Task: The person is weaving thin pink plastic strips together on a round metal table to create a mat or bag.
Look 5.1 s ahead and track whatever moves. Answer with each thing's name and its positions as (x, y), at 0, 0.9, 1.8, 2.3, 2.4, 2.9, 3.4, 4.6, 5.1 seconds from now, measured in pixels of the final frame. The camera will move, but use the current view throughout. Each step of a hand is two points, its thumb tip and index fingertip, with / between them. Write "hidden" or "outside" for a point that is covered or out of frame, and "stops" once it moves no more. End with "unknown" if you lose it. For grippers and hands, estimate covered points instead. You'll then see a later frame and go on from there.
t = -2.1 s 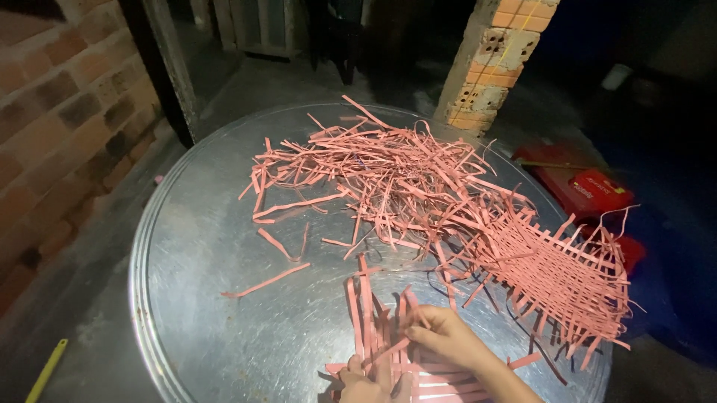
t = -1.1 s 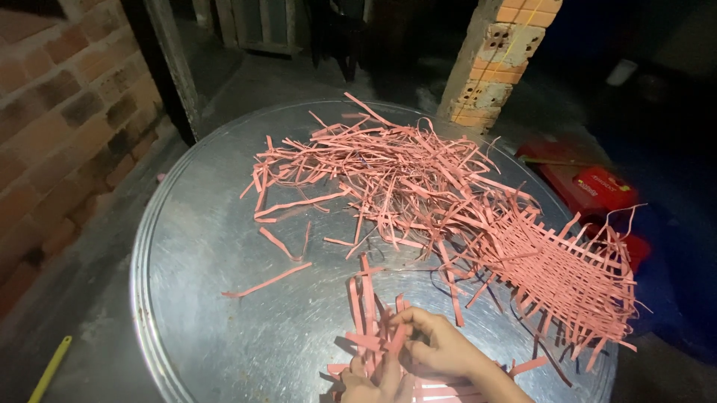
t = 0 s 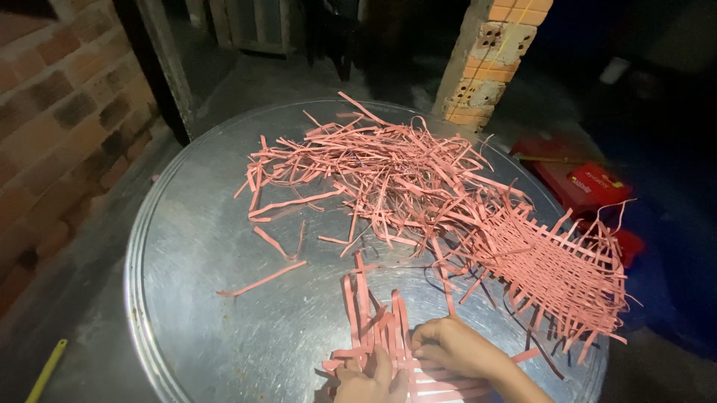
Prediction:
pink plastic strip: (398, 348) (362, 353) hidden hidden hidden hidden hidden (371, 334) (364, 350)
left hand: (388, 385)/(399, 365) (389, 393)/(384, 381) (385, 391)/(379, 377) (386, 389)/(385, 363) (389, 391)/(388, 362) (377, 381)/(378, 352) (400, 387)/(396, 369) (396, 390)/(402, 368) (382, 379)/(387, 364)
right hand: (420, 354)/(422, 352) (383, 354)/(376, 342) (383, 351)/(385, 345) (390, 353)/(386, 344) (391, 359)/(392, 353) (391, 354)/(380, 345) (405, 341)/(396, 343) (380, 334)/(375, 337) (391, 344)/(373, 326)

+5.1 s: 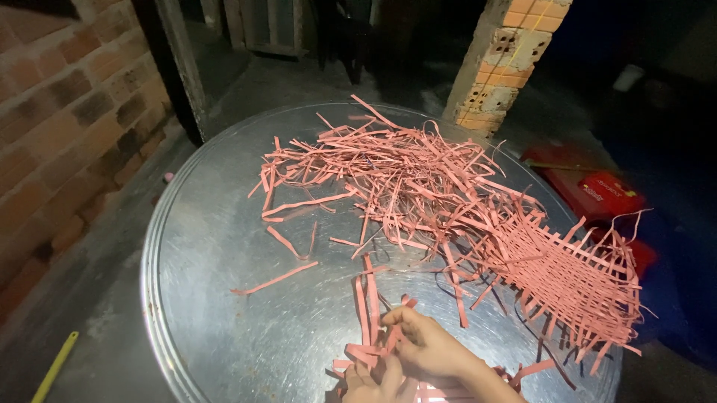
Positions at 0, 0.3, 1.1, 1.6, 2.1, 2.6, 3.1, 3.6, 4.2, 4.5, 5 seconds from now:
pink plastic strip: (374, 351) (371, 352) (371, 353) (373, 355) (368, 351) (376, 347) (389, 340) (391, 340) (379, 346) (365, 345) (366, 348)
left hand: (390, 382)/(396, 366) (402, 388)/(411, 373) (396, 390)/(394, 371) (405, 400)/(399, 384) (400, 393)/(402, 371) (403, 394)/(402, 374) (399, 388)/(396, 375) (401, 387)/(402, 365) (392, 388)/(390, 380) (406, 401)/(401, 383) (406, 390)/(407, 372)
right hand: (401, 346)/(383, 328) (405, 342)/(390, 317) (387, 345)/(379, 344) (383, 353)/(375, 345) (381, 352)/(382, 346) (386, 345)/(381, 335) (387, 330)/(385, 332) (386, 320)/(387, 330) (363, 333)/(374, 338) (363, 335)/(372, 336) (379, 344)/(375, 338)

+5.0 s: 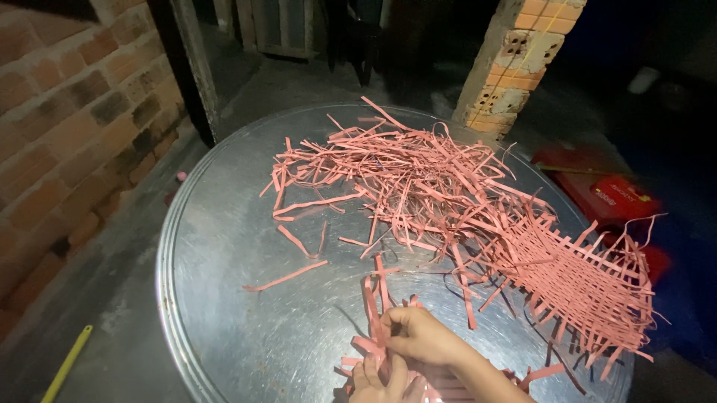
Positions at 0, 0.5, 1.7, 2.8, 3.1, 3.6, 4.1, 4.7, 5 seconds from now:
pink plastic strip: (373, 347) (371, 348) (377, 345) (386, 349) stops
left hand: (413, 390)/(414, 373) (415, 386)/(383, 349) (409, 402)/(410, 383) (412, 396)/(408, 376) (410, 398)/(403, 383) (408, 393)/(408, 379) (411, 402)/(417, 376) outside/(413, 379) outside/(401, 382)
right hand: (386, 343)/(382, 337) (392, 344)/(390, 337) (396, 349)/(392, 337) (414, 367)/(414, 353) (410, 374)/(410, 349) (415, 375)/(410, 355) (430, 367)/(427, 359) stops

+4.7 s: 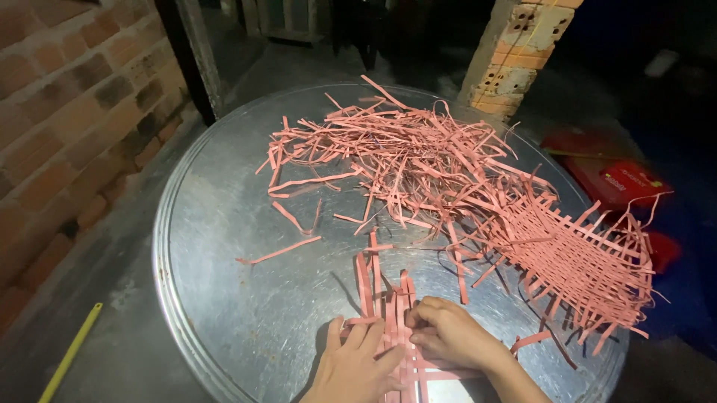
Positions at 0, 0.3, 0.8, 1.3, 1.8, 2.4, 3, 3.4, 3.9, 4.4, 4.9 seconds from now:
partly woven pink strip mat: (403, 351) (404, 353) (404, 346) (399, 341) stops
left hand: (399, 387)/(399, 351) (399, 389)/(388, 354) (395, 384)/(384, 345) (389, 373)/(378, 349) (391, 374)/(376, 348) (366, 381)/(372, 346) (356, 369)/(366, 354) (363, 362)/(367, 350) (378, 365)/(363, 347) (379, 367)/(365, 337) (379, 363)/(380, 316)
right hand: (416, 340)/(415, 326) (415, 342)/(416, 327) (414, 356)/(414, 326) (412, 354)/(414, 327) (422, 357)/(411, 324) (422, 356)/(410, 322) (426, 351)/(411, 320) (423, 353)/(411, 318) (426, 348)/(412, 321) (421, 353)/(410, 325) (420, 353)/(409, 325)

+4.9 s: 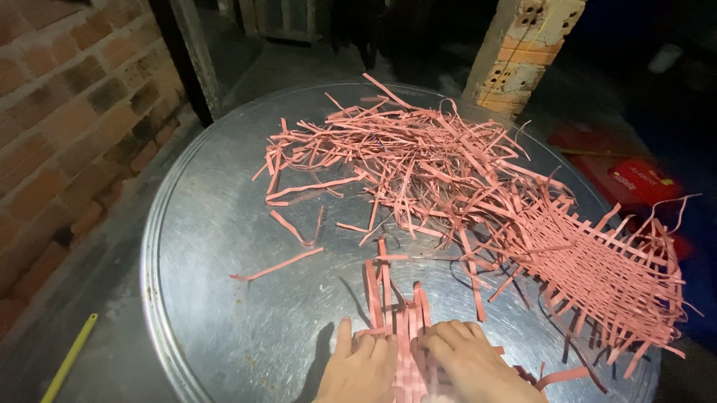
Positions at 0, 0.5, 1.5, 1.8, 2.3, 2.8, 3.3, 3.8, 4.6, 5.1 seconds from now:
partly woven pink strip mat: (406, 365) (405, 365) (405, 362) (408, 358) stops
pink plastic strip: (380, 331) hidden hidden (435, 349) stops
pink plastic strip: hidden hidden hidden hidden hidden (511, 218) (528, 217) (523, 216) (499, 242) (441, 268)
left hand: (388, 388)/(388, 336) (389, 395)/(386, 341) (380, 377)/(383, 340) (372, 362)/(381, 340) (377, 358)/(381, 341) (374, 354)/(381, 344) (375, 353)/(378, 343) (374, 356)/(379, 345) (377, 356)/(381, 342) (372, 363)/(382, 339)
right hand: (434, 381)/(420, 348) (435, 375)/(423, 350) (428, 382)/(418, 352) (562, 285)/(549, 272) (532, 233)/(522, 222) (516, 226)/(514, 222) (530, 222)/(526, 216) (533, 217)/(528, 210) (513, 244)/(505, 245) (458, 281)/(457, 284)

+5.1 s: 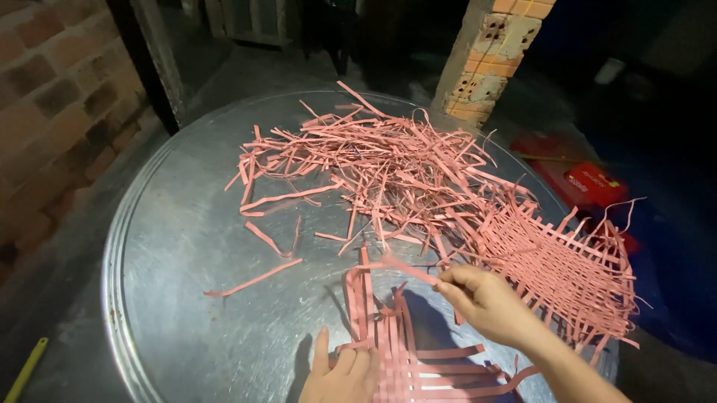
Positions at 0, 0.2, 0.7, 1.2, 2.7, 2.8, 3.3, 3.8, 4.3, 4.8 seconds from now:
pink plastic strip: (423, 275) (418, 276) (405, 272) (404, 275) (403, 278) (406, 278) (407, 288) (412, 336) (387, 339) (386, 335)
left hand: (358, 373)/(368, 349) (368, 383)/(368, 351) (368, 369)/(367, 350) (374, 369)/(367, 355) (416, 377)/(385, 346) (416, 376)/(387, 354) (418, 383)/(387, 332) (409, 389)/(401, 373) (407, 386)/(401, 368) (416, 382)/(392, 338)
right hand: (441, 287)/(439, 290) (425, 290)/(431, 292) (404, 291)/(406, 286) (404, 292)/(408, 285) (404, 290)/(406, 284) (411, 295)/(411, 284) (413, 312)/(413, 301) (417, 317)/(407, 336) (396, 333)/(402, 341) (408, 331)/(396, 322)

